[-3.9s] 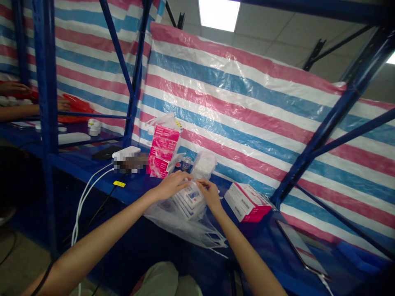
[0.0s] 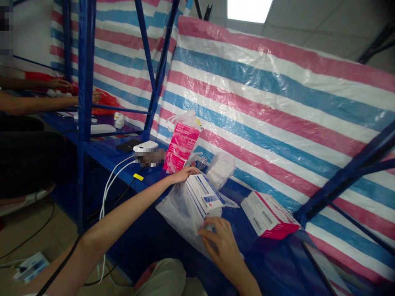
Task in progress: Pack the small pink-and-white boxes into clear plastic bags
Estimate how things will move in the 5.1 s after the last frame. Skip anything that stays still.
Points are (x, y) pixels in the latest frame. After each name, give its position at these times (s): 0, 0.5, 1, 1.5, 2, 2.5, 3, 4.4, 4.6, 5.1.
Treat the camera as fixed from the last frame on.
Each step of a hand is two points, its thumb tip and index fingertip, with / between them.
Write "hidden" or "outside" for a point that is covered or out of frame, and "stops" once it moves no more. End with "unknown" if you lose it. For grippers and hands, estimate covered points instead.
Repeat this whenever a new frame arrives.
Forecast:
stack of blue-and-white boxes: (203, 197) (203, 197) (203, 195) (229, 183) (270, 182) (280, 198) (260, 219) (265, 217) (275, 222) (286, 235)
clear plastic bag: (196, 213) (198, 211) (196, 212) (201, 197) (216, 197) (205, 199) (203, 193) (202, 197) (202, 193) (207, 180)
left hand: (197, 176)/(200, 176) (196, 179)/(199, 176) (191, 184)/(195, 179) (192, 181)/(195, 178) (202, 184)/(204, 183) (204, 183)/(202, 181) (215, 226)/(217, 218) (212, 190)/(212, 188) (213, 182)/(213, 180) (214, 162)/(213, 170)
right hand: (207, 237)/(199, 233) (220, 215)/(214, 210) (196, 197)/(204, 179) (217, 184)/(228, 166) (261, 179)/(277, 172) (267, 191)/(282, 185) (245, 209)/(255, 197) (248, 201)/(245, 193) (237, 201)/(235, 199) (240, 198)/(235, 193)

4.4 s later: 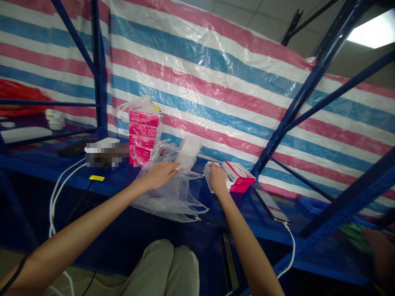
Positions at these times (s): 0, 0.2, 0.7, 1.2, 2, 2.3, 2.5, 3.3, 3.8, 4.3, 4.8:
clear plastic bag: (173, 179) (172, 176) (172, 162) (189, 165) (193, 162) (192, 152) (195, 156) (197, 176) (199, 168) (207, 162) (205, 165)
left hand: (178, 170)/(180, 169) (177, 163)/(179, 161) (171, 143)/(175, 152) (193, 149)/(201, 156) (171, 131)/(178, 136) unknown
right hand: (213, 171)/(211, 166) (205, 174)/(204, 173) (205, 170)/(202, 168) (205, 163)/(215, 146) (231, 156)/(230, 158) (231, 150)/(231, 152) (227, 152)/(228, 152) (207, 195)/(206, 183) (233, 167)/(231, 167) (224, 137)/(224, 135) (221, 158)/(218, 154)

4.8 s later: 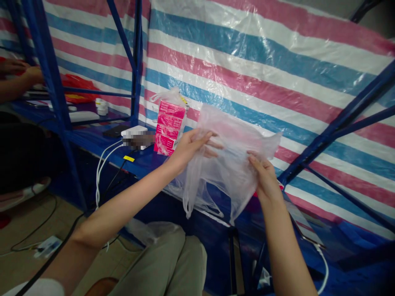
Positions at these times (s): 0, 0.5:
clear plastic bag: (230, 160) (190, 171)
left hand: (215, 134)/(218, 137) (173, 168)/(171, 185)
right hand: (248, 156)/(244, 152) (197, 152)/(196, 150)

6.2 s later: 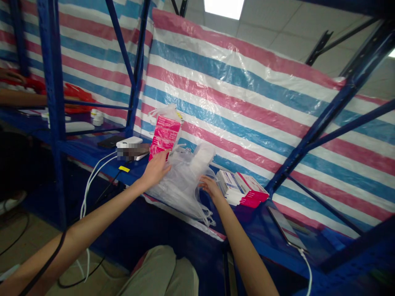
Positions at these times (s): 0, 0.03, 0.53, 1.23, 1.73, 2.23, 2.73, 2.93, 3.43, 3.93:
clear plastic bag: (179, 186) (179, 186) (180, 183) (180, 187) (182, 190) (183, 184) (184, 183) (186, 180) (190, 183) (185, 188)
left hand: (171, 165)/(171, 151) (174, 169)/(175, 154) (178, 206)/(192, 196) (171, 209)/(184, 194) (170, 190)/(176, 190) (177, 185)/(182, 182) (165, 186)/(179, 177) (161, 181)/(175, 178) (163, 192)/(183, 178) (186, 174)/(185, 165)
right hand: (200, 179)/(199, 178) (200, 180)/(199, 178) (210, 184)/(206, 185) (189, 165)/(189, 162) (180, 170)/(182, 164) (178, 184)/(182, 163) (197, 207)/(188, 197) (203, 200)/(191, 197) (202, 211)/(199, 190) (187, 175)/(196, 166)

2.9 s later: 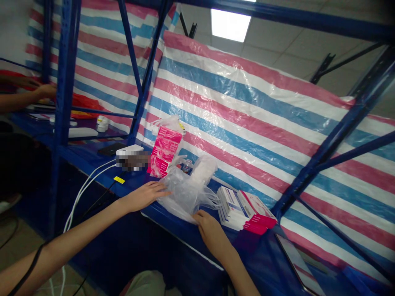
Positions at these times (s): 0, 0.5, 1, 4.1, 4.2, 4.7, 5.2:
clear plastic bag: (184, 196) (188, 200) (182, 205) (178, 211) stops
clear plastic bag: (204, 169) (204, 169) (204, 169) (210, 170) (211, 170) (186, 186) (183, 190)
stack of white boxes: (204, 171) (204, 171) (204, 171) (209, 171) (211, 172) (184, 192) (181, 196)
left hand: (157, 195)/(172, 192) (158, 208)/(181, 194) (184, 189)/(185, 178) (178, 183)/(179, 184) (178, 179)/(181, 179) (191, 170)/(194, 165) (182, 169)/(182, 171)
right hand: (201, 221)/(189, 216) (200, 234)/(198, 209) (186, 190)/(196, 180) (214, 152)/(216, 153) (217, 151)/(218, 154) (195, 169)/(191, 172) (217, 181)/(213, 178)

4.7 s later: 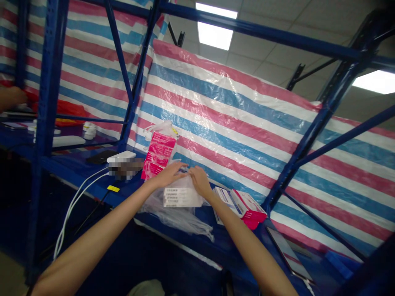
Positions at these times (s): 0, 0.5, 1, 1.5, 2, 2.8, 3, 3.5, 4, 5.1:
clear plastic bag: (182, 189) (179, 194) (181, 201) (177, 204) (176, 206) (176, 207) (176, 207) (178, 205) (176, 197) (172, 199)
stack of white boxes: (181, 196) (178, 200) (178, 200) (178, 200) (178, 200) (178, 200) (178, 200) (172, 192) (187, 181) (229, 194)
left hand: (187, 174)/(189, 168) (178, 173)/(177, 175) (190, 198)/(196, 188) (145, 200)/(160, 196) (159, 186)/(168, 179) (145, 206)/(151, 214) (147, 203)/(154, 209) (161, 200)/(163, 181) (161, 190)/(167, 186) (193, 220)/(199, 203)
right hand: (190, 172)/(186, 175) (211, 182)/(208, 179) (199, 191)/(195, 180) (201, 209)/(197, 210) (198, 196)/(193, 191) (200, 221)/(194, 211) (200, 206)/(195, 206) (174, 204)/(172, 179) (188, 182)/(195, 169) (223, 183)/(236, 177)

